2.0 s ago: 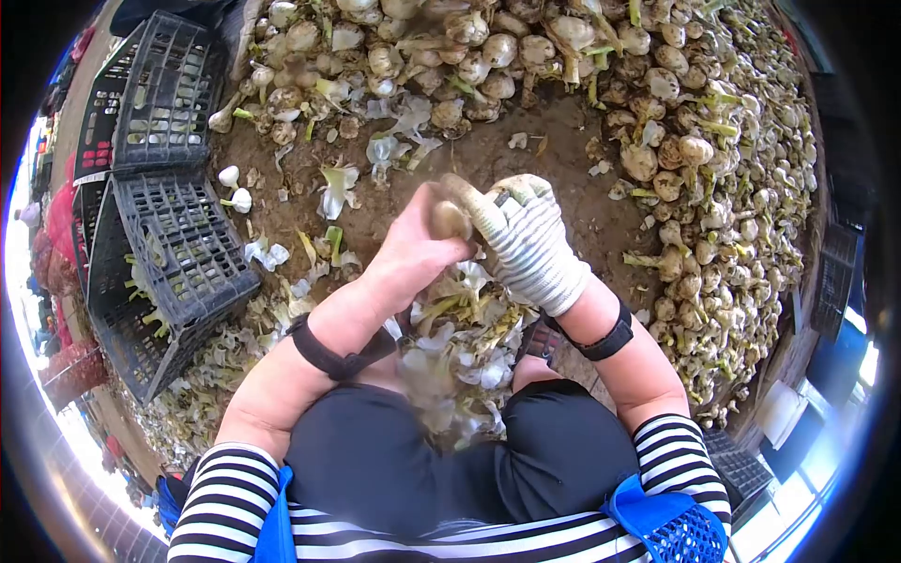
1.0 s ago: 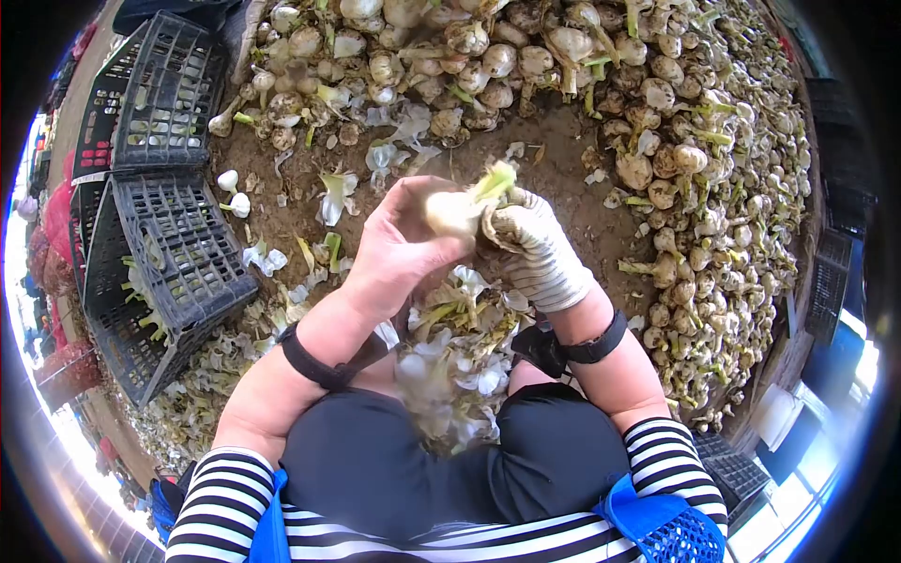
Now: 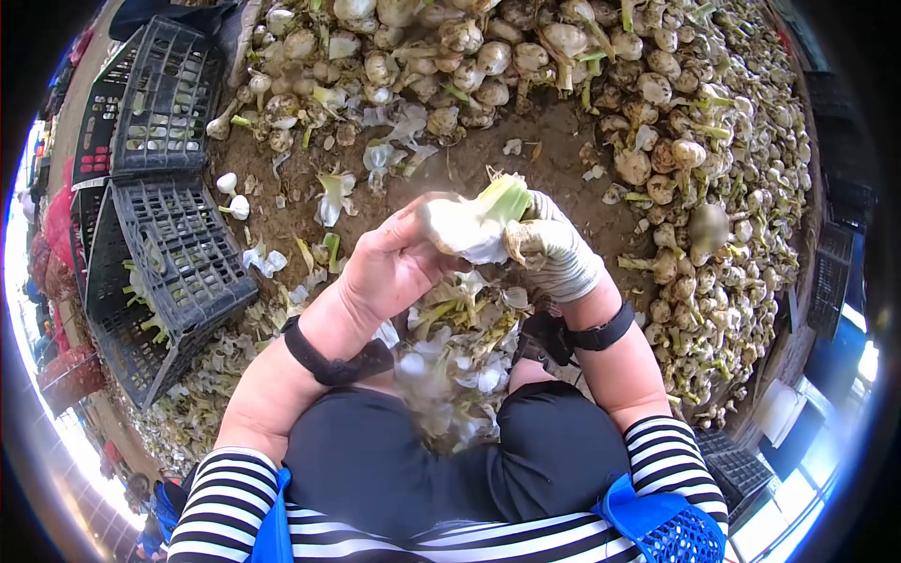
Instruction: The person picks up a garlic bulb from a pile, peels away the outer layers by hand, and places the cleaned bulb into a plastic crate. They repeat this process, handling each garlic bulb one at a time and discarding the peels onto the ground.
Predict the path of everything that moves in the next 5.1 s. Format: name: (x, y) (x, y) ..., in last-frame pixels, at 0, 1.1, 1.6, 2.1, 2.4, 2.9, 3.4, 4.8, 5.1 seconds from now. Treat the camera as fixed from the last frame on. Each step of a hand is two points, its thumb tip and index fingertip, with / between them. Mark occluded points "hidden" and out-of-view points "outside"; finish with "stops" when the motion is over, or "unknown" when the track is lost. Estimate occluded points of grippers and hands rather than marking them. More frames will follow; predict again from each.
small dirty garlic bulb: (687, 152) (687, 152) (687, 152) (686, 135) (431, 166) (238, 193) stops
garlic bulb with slender green stem: (662, 187) (662, 187) (662, 187) (662, 187) (662, 187) hidden hidden (447, 214) (437, 192)
left hand: (412, 205)/(457, 195) (143, 153)/(153, 141) (441, 327)/(422, 326) (474, 223)/(471, 205) (492, 188)/(478, 178) (442, 207)/(445, 205) (437, 216)/(440, 214) (437, 194)/(453, 198) (461, 220)/(428, 166)
right hand: (510, 234)/(466, 207) (497, 227)/(498, 237) (461, 338)/(466, 322) (652, 144)/(676, 130) (512, 195)/(521, 173) (623, 197)/(635, 176) (657, 199)/(654, 183) (480, 226)/(450, 177) (501, 175)/(485, 151)

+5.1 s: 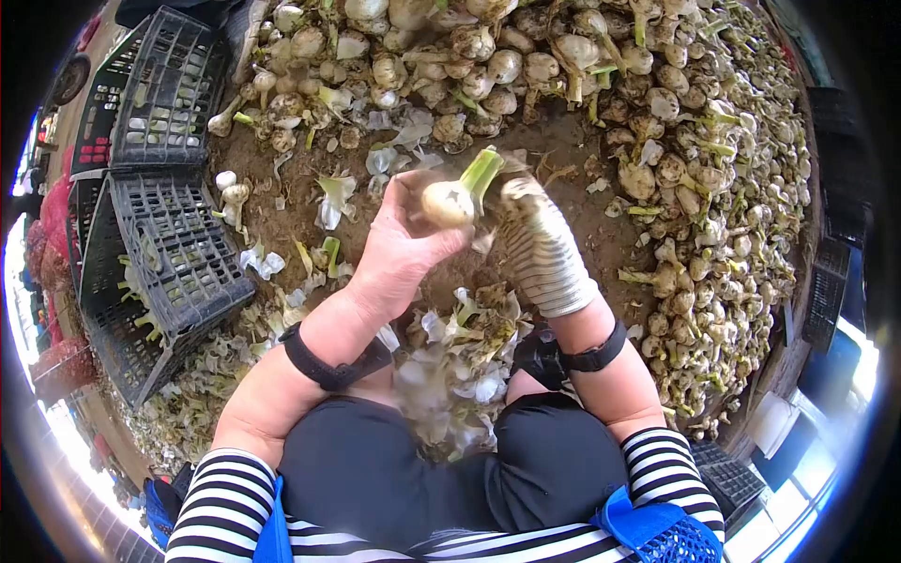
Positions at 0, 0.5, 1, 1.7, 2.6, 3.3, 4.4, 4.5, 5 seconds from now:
garlic bulb with slender green stem: (448, 203) (463, 223) (466, 223) (468, 203) (465, 216) (368, 187) hidden hidden hidden
large garlic bulb with long stem: (636, 180) (636, 180) (636, 180) (636, 180) (636, 180) (636, 180) (429, 197) (438, 215) (439, 225)
left hand: (471, 232)/(438, 175) (481, 257)/(465, 193) (475, 259)/(464, 194) (487, 230)/(460, 178) (447, 231)/(456, 183) (326, 166)/(370, 160) (470, 224)/(425, 168) (484, 260)/(447, 176) (478, 273)/(452, 183)
right hand: (513, 188)/(495, 161) (497, 234)/(470, 185) (486, 232)/(472, 173) (505, 191)/(481, 180) (529, 175)/(530, 162) (443, 287)/(458, 274) (518, 212)/(519, 189) (565, 176)/(577, 131) (506, 246)/(491, 188)

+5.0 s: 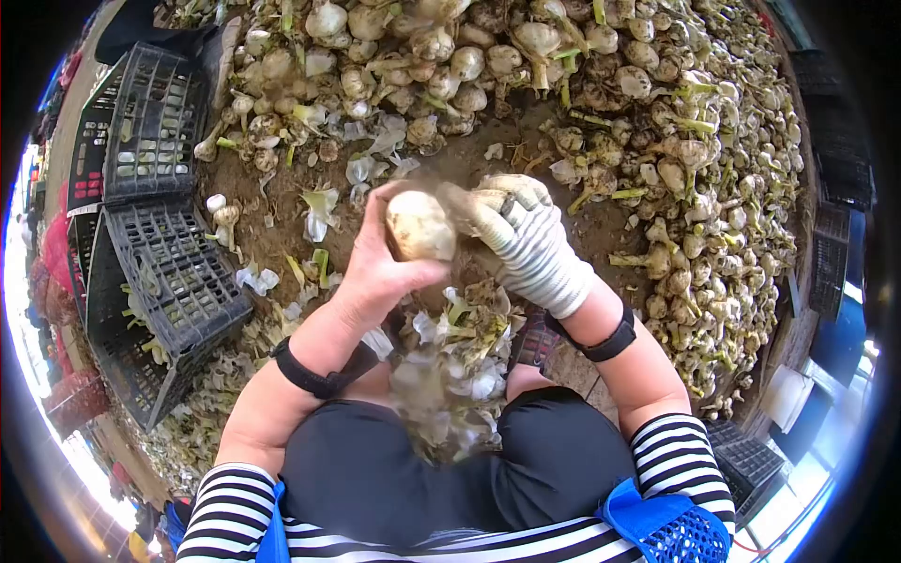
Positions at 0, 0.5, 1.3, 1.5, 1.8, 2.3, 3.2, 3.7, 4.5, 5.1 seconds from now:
large garlic bulb with long stem: (420, 227) (428, 228) (424, 220) (436, 206) (458, 249) (334, 193) (408, 198) (291, 180) (339, 189) (380, 186)
left hand: (444, 269)/(414, 184) (450, 264)/(416, 191) (363, 191)/(417, 181) (369, 174)/(405, 175) (380, 318)/(452, 173) (280, 157)/(311, 140) (414, 203)/(406, 165) (212, 160)/(260, 114) (292, 178)/(324, 160) (312, 180)/(354, 154)
right hand: (473, 240)/(445, 184) (459, 245)/(433, 179) (451, 224)/(442, 197) (482, 186)/(466, 173) (444, 389)/(406, 372) (456, 285)/(470, 253) (437, 141)/(438, 134) (490, 223)/(499, 208) (418, 289)/(414, 274) (395, 189)/(397, 159)

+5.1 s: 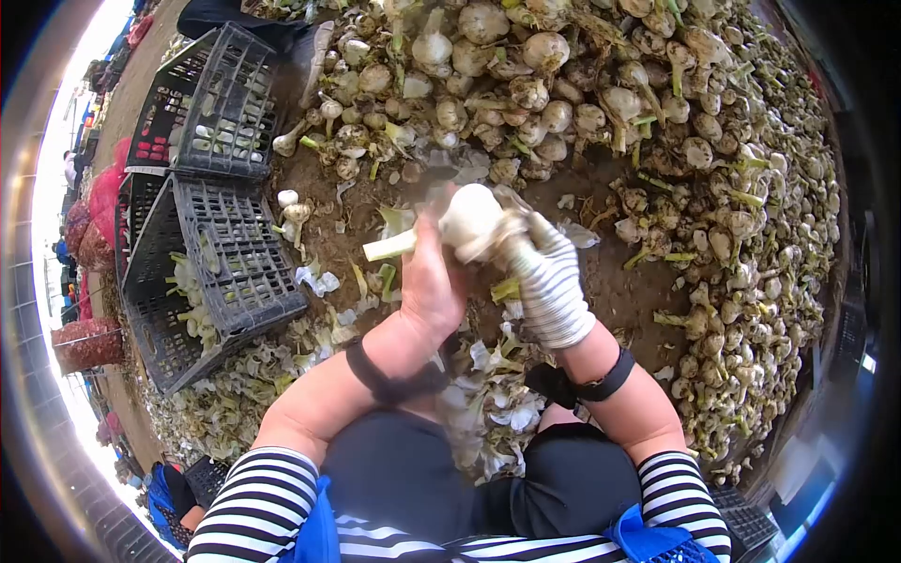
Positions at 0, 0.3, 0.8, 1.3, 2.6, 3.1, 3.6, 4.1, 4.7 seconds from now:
large garlic bulb with long stem: (470, 220) (491, 238) (130, 108) hidden hidden hidden hidden hidden hidden
garlic bulb with thick yellow-green stem: hidden hidden hidden hidden (515, 281) (503, 269) (499, 269) (502, 268) (511, 252)
left hand: (421, 204)/(459, 187) (443, 220)/(476, 206) (283, 110)/(292, 102) (487, 336)/(500, 307) (524, 317)/(520, 246) (508, 303)/(510, 238) (510, 301)/(508, 238) (508, 295)/(503, 235) (513, 251)/(511, 223)
right hand: (500, 229)/(500, 201) (531, 214)/(516, 210) (542, 265)/(544, 241) (507, 344)/(506, 328) (536, 265)/(542, 210) (534, 284)/(521, 233) (523, 283)/(514, 227) (525, 279)/(516, 227) (547, 232)/(531, 221)

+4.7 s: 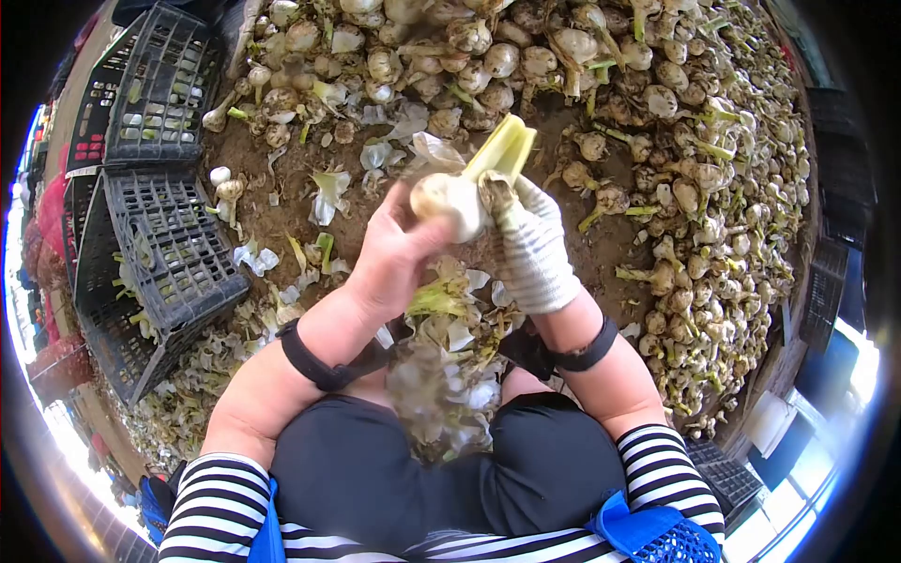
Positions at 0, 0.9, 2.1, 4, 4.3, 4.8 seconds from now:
garlic bulb with thick yellow-green stem: (448, 205) (487, 243) hidden hidden hidden hidden
garlic bulb with short pale stem: hidden hidden hidden (431, 203) (429, 203) (385, 207)
left hand: (447, 204)/(446, 172) (460, 251)/(462, 235) (166, 92)/(176, 86) (444, 217)/(431, 185) (383, 174)/(442, 185) (356, 175)/(405, 176)
right hand: (489, 180)/(471, 169) (477, 192)/(495, 196) (580, 156)/(594, 120) (488, 196)/(478, 173) (478, 204)/(462, 190) (509, 184)/(487, 172)

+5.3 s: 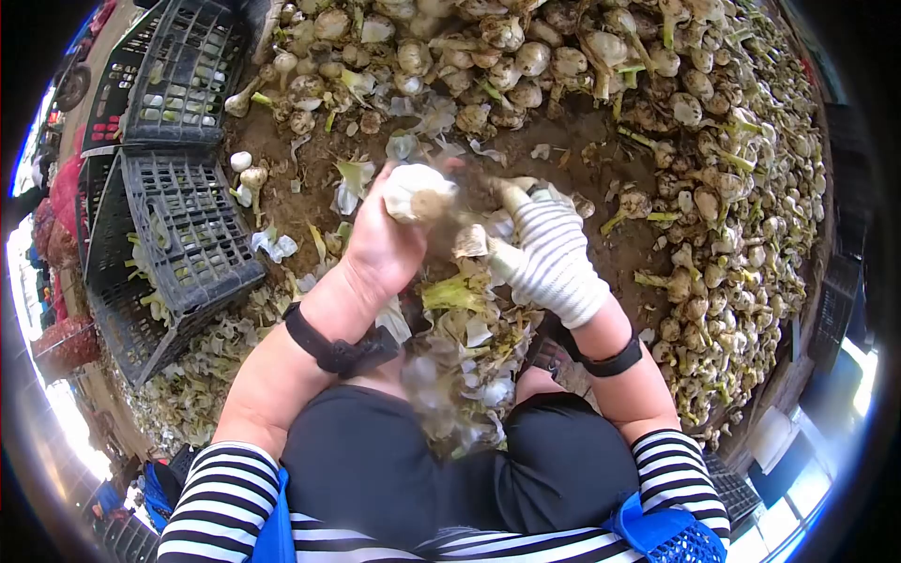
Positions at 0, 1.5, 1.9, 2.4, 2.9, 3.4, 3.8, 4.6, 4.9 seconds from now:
garlic bulb with short pale stem: (417, 194) (472, 185) (462, 215) (459, 218) (452, 192) (444, 173) (455, 181) (456, 175) (453, 172)
left hand: (386, 167)/(434, 160) (456, 166)/(470, 158) (451, 178)/(472, 182) (451, 177)/(473, 185) (435, 171)/(452, 158) (417, 162)/(429, 138) (442, 181)/(438, 151) (425, 169)/(434, 148) (415, 166)/(430, 151)
right hand: (469, 231)/(487, 192) (480, 199)/(488, 172) (481, 249)/(470, 238) (481, 260)/(477, 249) (493, 223)/(496, 203) (517, 180)/(511, 180) (471, 204)/(477, 200) (499, 182)/(498, 187) (529, 162)/(518, 165)

